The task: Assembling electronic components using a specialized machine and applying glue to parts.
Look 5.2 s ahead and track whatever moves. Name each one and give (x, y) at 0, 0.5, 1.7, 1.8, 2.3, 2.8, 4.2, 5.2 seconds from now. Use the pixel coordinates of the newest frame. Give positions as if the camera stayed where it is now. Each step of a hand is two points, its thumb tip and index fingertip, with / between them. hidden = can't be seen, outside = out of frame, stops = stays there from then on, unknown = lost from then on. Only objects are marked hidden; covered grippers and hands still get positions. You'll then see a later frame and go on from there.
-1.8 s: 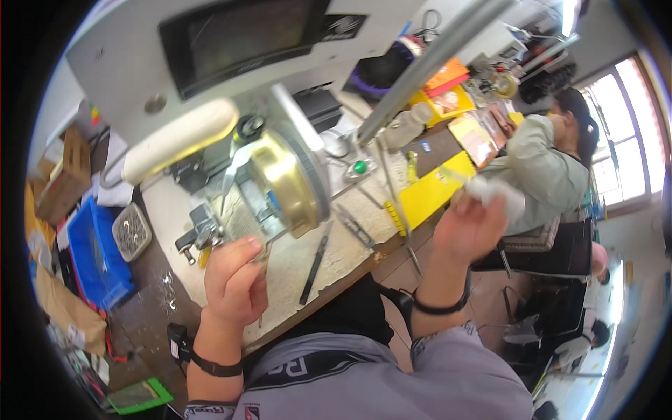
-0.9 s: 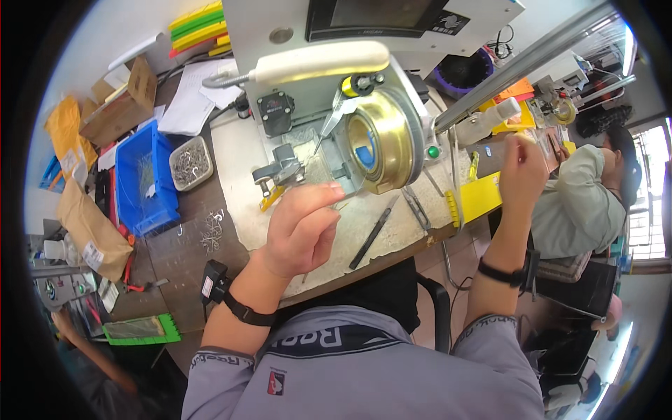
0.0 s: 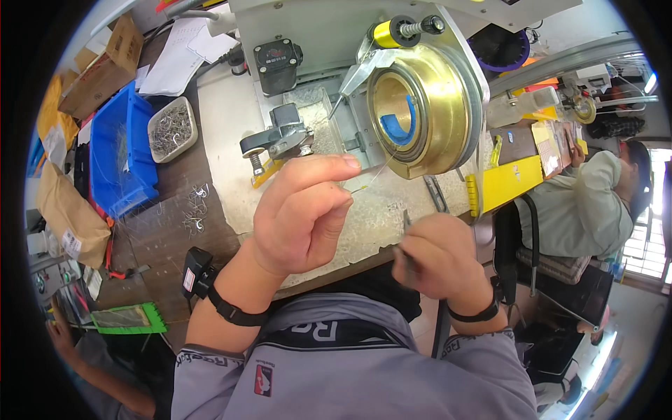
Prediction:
black utility knife: (407, 250) (417, 225) (457, 242) (452, 244) (425, 240) (426, 246) (411, 216) (488, 263)
small hook with thin line: (359, 181) (362, 194) (367, 190) (366, 191) (367, 192) (371, 199) (372, 203) hidden
left hand: (348, 196)/(345, 189) (348, 196)/(352, 194) (345, 197)/(354, 201) (345, 199)/(354, 202) (351, 210)/(354, 201) (352, 205)/(361, 206) (354, 204)/(374, 214) (290, 133)/(281, 131)
right hand: (397, 255)/(404, 246) (401, 227)/(414, 209) (443, 270)/(496, 239) (431, 272)/(482, 241) (407, 248)/(442, 226) (408, 260)/(443, 237) (384, 235)/(371, 215) (487, 113)/(489, 105)

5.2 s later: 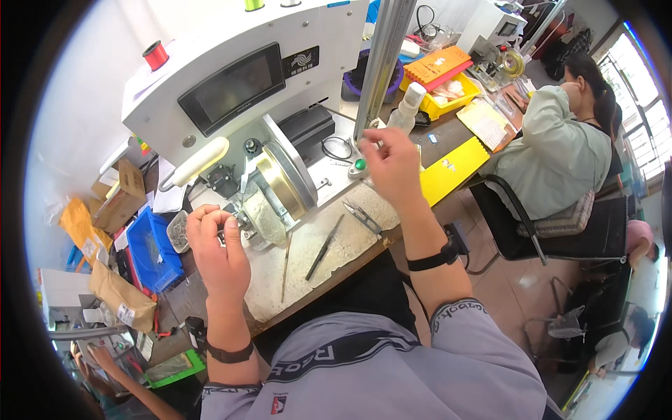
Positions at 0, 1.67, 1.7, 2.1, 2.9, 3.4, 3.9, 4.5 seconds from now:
left hand: (229, 220)/(226, 219) (320, 249)/(319, 242) (323, 249)/(322, 242) (312, 254)/(316, 246) (296, 257)/(297, 259) (291, 326)/(289, 321) (282, 337)/(281, 334) (233, 324)/(229, 329)
right hand: (364, 143)/(366, 135) (343, 240)/(344, 235) (344, 240)/(345, 235) (332, 236)/(334, 240) (375, 129)/(371, 138) (522, 76)/(521, 76) outside outside

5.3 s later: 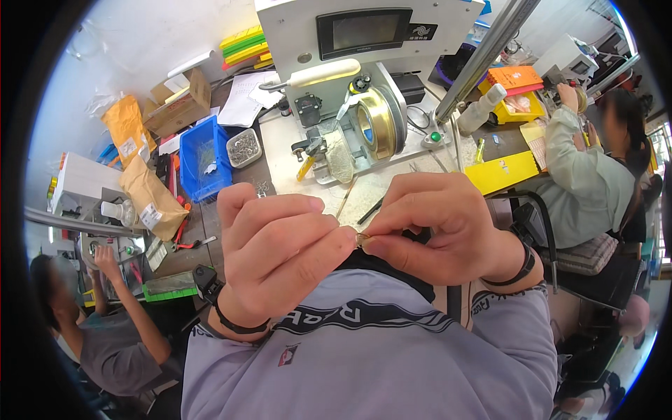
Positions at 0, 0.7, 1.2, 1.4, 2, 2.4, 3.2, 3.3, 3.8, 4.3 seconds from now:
small hook with thin line: (359, 238) (359, 236) (358, 257) (356, 263) (354, 262) (347, 255) (345, 244) (348, 239) hidden hidden
left hand: (339, 240)/(343, 237) (346, 240)/(343, 228) (344, 258)/(341, 253) (342, 263)/(341, 258) (338, 259)/(335, 260) (336, 246)/(337, 247) (343, 237)/(335, 235) (347, 238)/(338, 227) (356, 223)/(350, 200) (445, 239)/(454, 220)
right hand: (376, 244)/(377, 239) (390, 234)/(382, 219) (374, 263)/(370, 252) (369, 266)/(367, 255) (375, 242)/(362, 250) (364, 246)/(357, 250) (354, 244)/(351, 249) (359, 237)/(358, 244) (611, 184)/(601, 179) (603, 229)/(600, 226)

